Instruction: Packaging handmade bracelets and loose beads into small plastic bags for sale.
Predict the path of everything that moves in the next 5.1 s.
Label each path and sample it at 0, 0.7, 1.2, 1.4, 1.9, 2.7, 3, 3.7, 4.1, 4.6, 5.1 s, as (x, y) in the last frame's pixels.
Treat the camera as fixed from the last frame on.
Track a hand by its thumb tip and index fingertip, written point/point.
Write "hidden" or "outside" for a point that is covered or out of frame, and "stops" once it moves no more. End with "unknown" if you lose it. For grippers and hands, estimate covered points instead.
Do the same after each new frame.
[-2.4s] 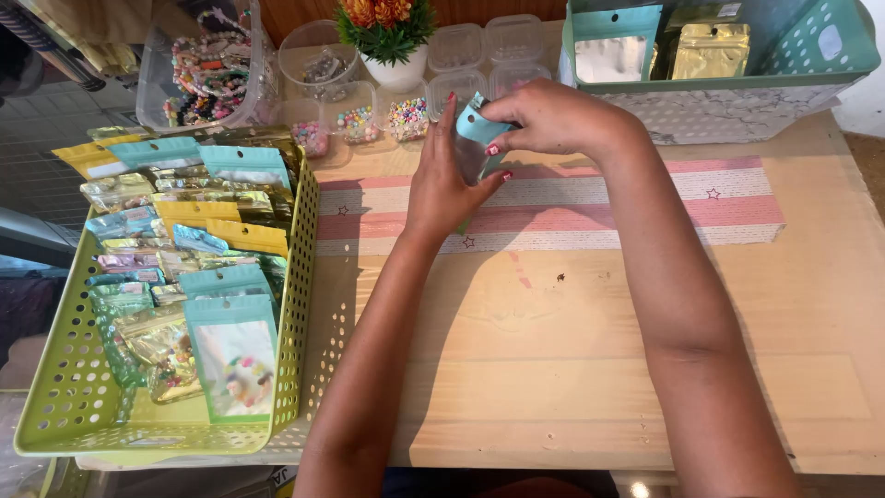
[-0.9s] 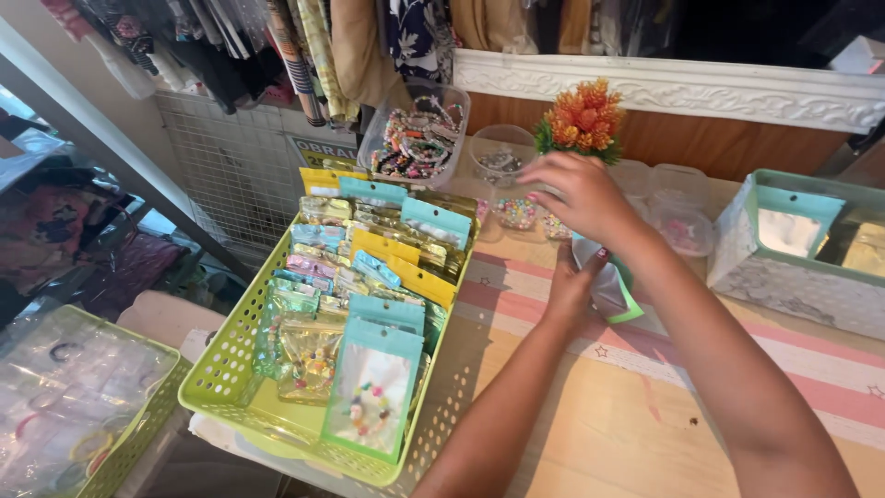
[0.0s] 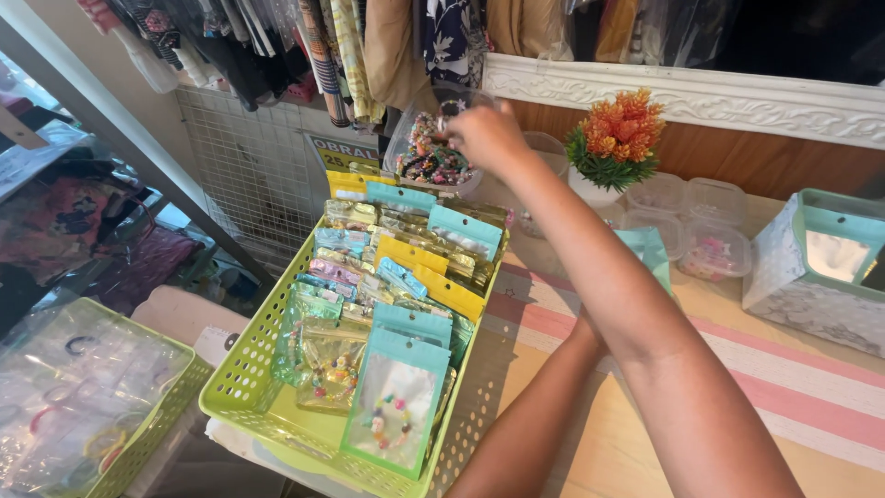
teal and green zip pouch: (644, 257) (644, 288) (608, 262) (606, 260) (580, 250) (579, 247) (649, 269) (714, 307) (720, 315) (720, 331) (723, 329)
pink beaded bracelet with charm: (448, 122) (588, 129) (712, 274) (675, 302) (640, 330) (664, 303) (782, 263) (766, 294) (771, 314) (752, 306) (773, 303)
left hand: (623, 257)/(628, 250) (644, 277)/(627, 258) (599, 253)/(621, 245) (598, 253)/(611, 246) (571, 245)/(580, 239) (575, 246)/(572, 234) (657, 274)/(627, 227) (712, 324)/(710, 264) (713, 330)/(717, 271) (737, 357)/(725, 270) (741, 350)/(721, 267)
right hand: (454, 143)/(448, 141) (630, 98)/(617, 76) (739, 242)/(720, 232) (685, 271)/(680, 265) (648, 346)/(630, 313) (688, 309)/(676, 291) (821, 271)/(807, 249) (781, 291)/(792, 273) (781, 309)/(796, 297) (744, 308)/(739, 292) (776, 317)/(763, 281)

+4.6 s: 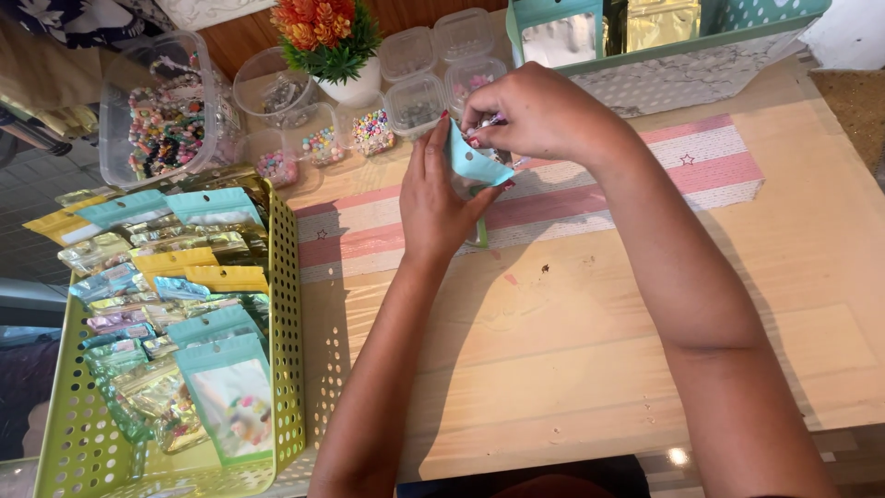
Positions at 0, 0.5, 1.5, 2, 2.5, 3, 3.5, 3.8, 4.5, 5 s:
teal and green zip pouch: (474, 173) (474, 170) (467, 164) (462, 136) (485, 155) (449, 104) (428, 115) (434, 114) (432, 119) (439, 111)
pink beaded bracelet with charm: (487, 136) (486, 126) (467, 128) (461, 148) (483, 165) (445, 114) (426, 122) (431, 122) (430, 123) (444, 116)
left hand: (503, 187)/(443, 114) (501, 179)/(440, 113) (498, 175)/(429, 110) (478, 177)/(417, 103) (479, 177)/(460, 144) (394, 152)/(395, 132) (417, 152)/(397, 127) (416, 149)/(403, 126) (417, 150)/(401, 129) (430, 157)/(409, 128)
right hand: (481, 141)/(472, 128) (495, 139)/(467, 111) (457, 129)/(469, 120) (474, 133)/(472, 118) (485, 121)/(476, 84) (489, 86)/(498, 61) (466, 111)/(471, 91) (472, 117)/(468, 102) (476, 139)/(465, 121) (478, 117)/(468, 98)

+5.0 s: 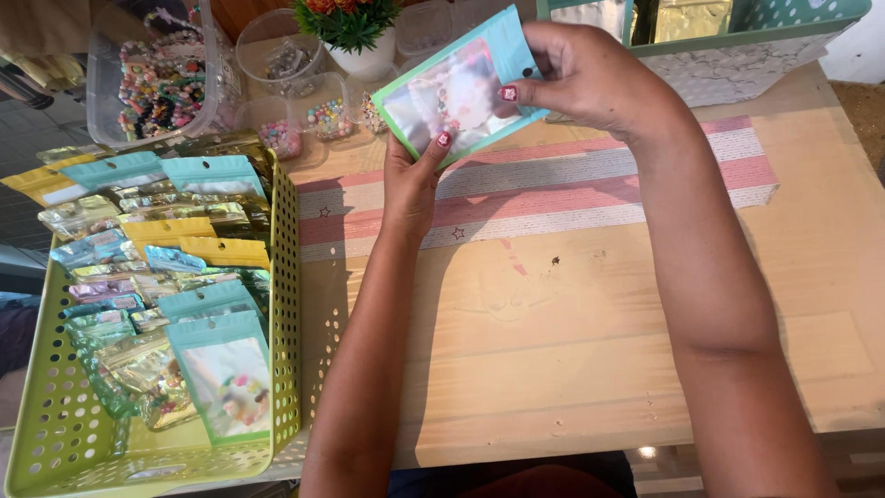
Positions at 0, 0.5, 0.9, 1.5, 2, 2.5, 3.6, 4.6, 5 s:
teal and green zip pouch: (459, 89) (481, 193) (476, 190) (479, 193) (489, 163) (472, 156) (454, 150) (481, 144) (483, 108)
pink beaded bracelet with charm: (463, 94) (482, 193) (477, 209) (482, 212) (495, 180) (471, 174) (459, 169) (488, 158) (493, 133)
left hand: (444, 137)/(422, 106) (391, 143)/(485, 154) (423, 136)/(509, 144) (433, 133)/(512, 143) (462, 130)/(478, 133) (448, 123)/(446, 109) (426, 116)/(423, 114) (442, 113)/(420, 105) (454, 104)/(431, 100)
right hand: (503, 97)/(494, 75) (497, 157)/(482, 135) (479, 144)/(474, 113) (479, 155)/(472, 118) (483, 132)/(477, 95) (470, 123)/(471, 99) (454, 115)/(461, 99) (472, 98)/(480, 76) (513, 41)/(511, 32)

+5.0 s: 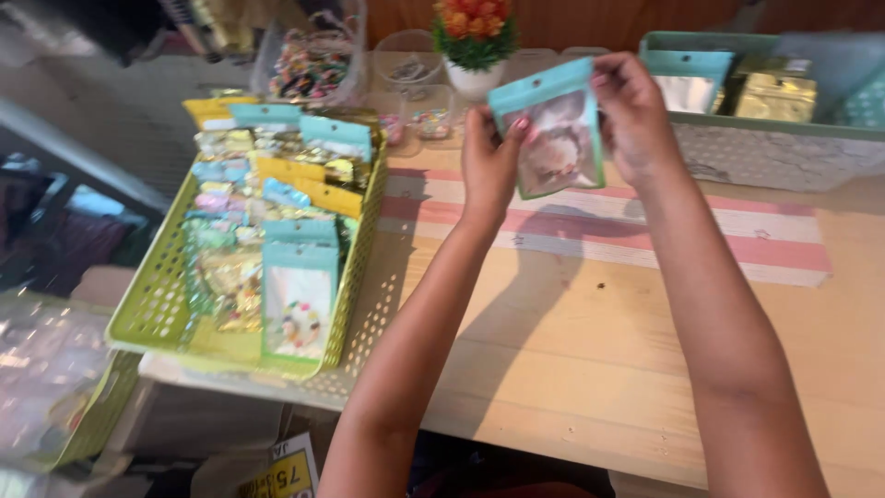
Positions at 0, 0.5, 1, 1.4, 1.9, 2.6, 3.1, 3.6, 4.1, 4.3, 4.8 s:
teal and green zip pouch: (550, 129) (296, 195) (215, 299) (224, 293) (240, 284) (244, 271) stops
pink beaded bracelet with charm: (555, 152) (302, 219) (228, 311) (231, 307) (240, 299) (246, 290) (251, 282) stops
teal and green zip pouch: (684, 83) (684, 83) (684, 83) (684, 83) (684, 83) (684, 83) (684, 83) (684, 57) (730, 22) outside (552, 175)
left hand: (525, 122)/(507, 115) (271, 177)/(237, 127) (200, 290)/(179, 258) (239, 349)/(171, 259) (235, 336)/(195, 268) (463, 150)/(453, 135) (563, 151)/(554, 138) (570, 162)/(566, 144) (571, 161)/(567, 144) (553, 144)/(552, 132) (542, 141)/(520, 117)
right hand: (589, 78)/(589, 70) (531, 143)/(518, 158) (520, 161)/(512, 168) (518, 168)/(510, 171) (518, 173)/(512, 175) (514, 153)/(510, 153) (705, 37)/(713, 36) (702, 63)/(726, 34) (776, 2)/outside outside (569, 148)/(581, 120)

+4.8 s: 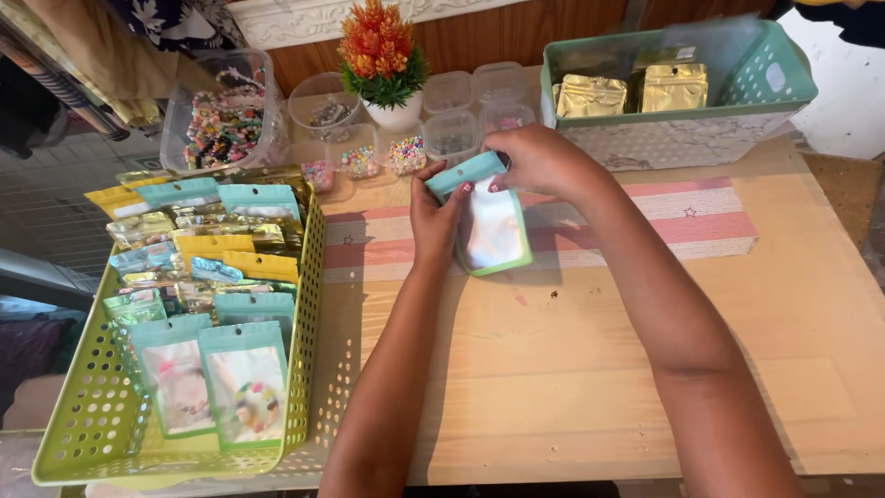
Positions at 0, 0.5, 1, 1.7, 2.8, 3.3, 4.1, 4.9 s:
teal and green zip pouch: (485, 214) (486, 223) (461, 194) (473, 167) (475, 190) (436, 164) (446, 160) (461, 184)
left hand: (468, 186)/(444, 165) (473, 193)/(451, 160) (513, 214)/(432, 161) (487, 208)/(428, 160) (506, 206)/(456, 155) (428, 162)/(395, 142) (436, 158)/(424, 136) (233, 110)/(225, 93)
right hand: (492, 193)/(498, 165) (488, 195)/(470, 178) (476, 175)/(478, 165) (471, 153)/(468, 157) (484, 203)/(486, 191) (463, 219)/(441, 122) (453, 189)/(435, 146) (466, 201)/(448, 166)

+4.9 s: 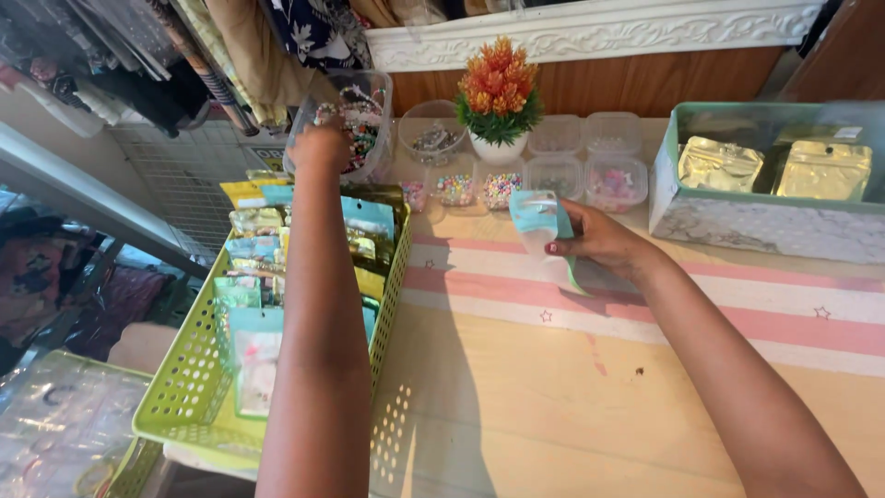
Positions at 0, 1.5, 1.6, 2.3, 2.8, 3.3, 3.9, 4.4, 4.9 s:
teal and green zip pouch: (545, 235) (548, 250) (549, 248) (569, 248) (568, 244) (547, 219) (561, 223) (559, 212) (557, 217)
multicolored beaded bracelet: hidden (360, 116) (395, 117) (569, 209) (563, 246) (552, 240) (553, 248) (545, 236) (543, 243)
left hand: (340, 132)/(337, 116) (360, 115)/(353, 107) (389, 100)/(386, 91) (556, 189)/(555, 180) (548, 207)/(557, 195) (542, 191)/(526, 173) (544, 241)/(539, 220) (537, 237)/(535, 213) (534, 235)/(534, 195)
right hand: (547, 252)/(533, 212) (554, 267)/(531, 224) (557, 265)/(533, 224) (584, 259)/(550, 213) (574, 246)/(546, 217) (559, 228)/(546, 218) (598, 203)/(595, 174) (598, 205)/(589, 168) (598, 203)/(590, 169)

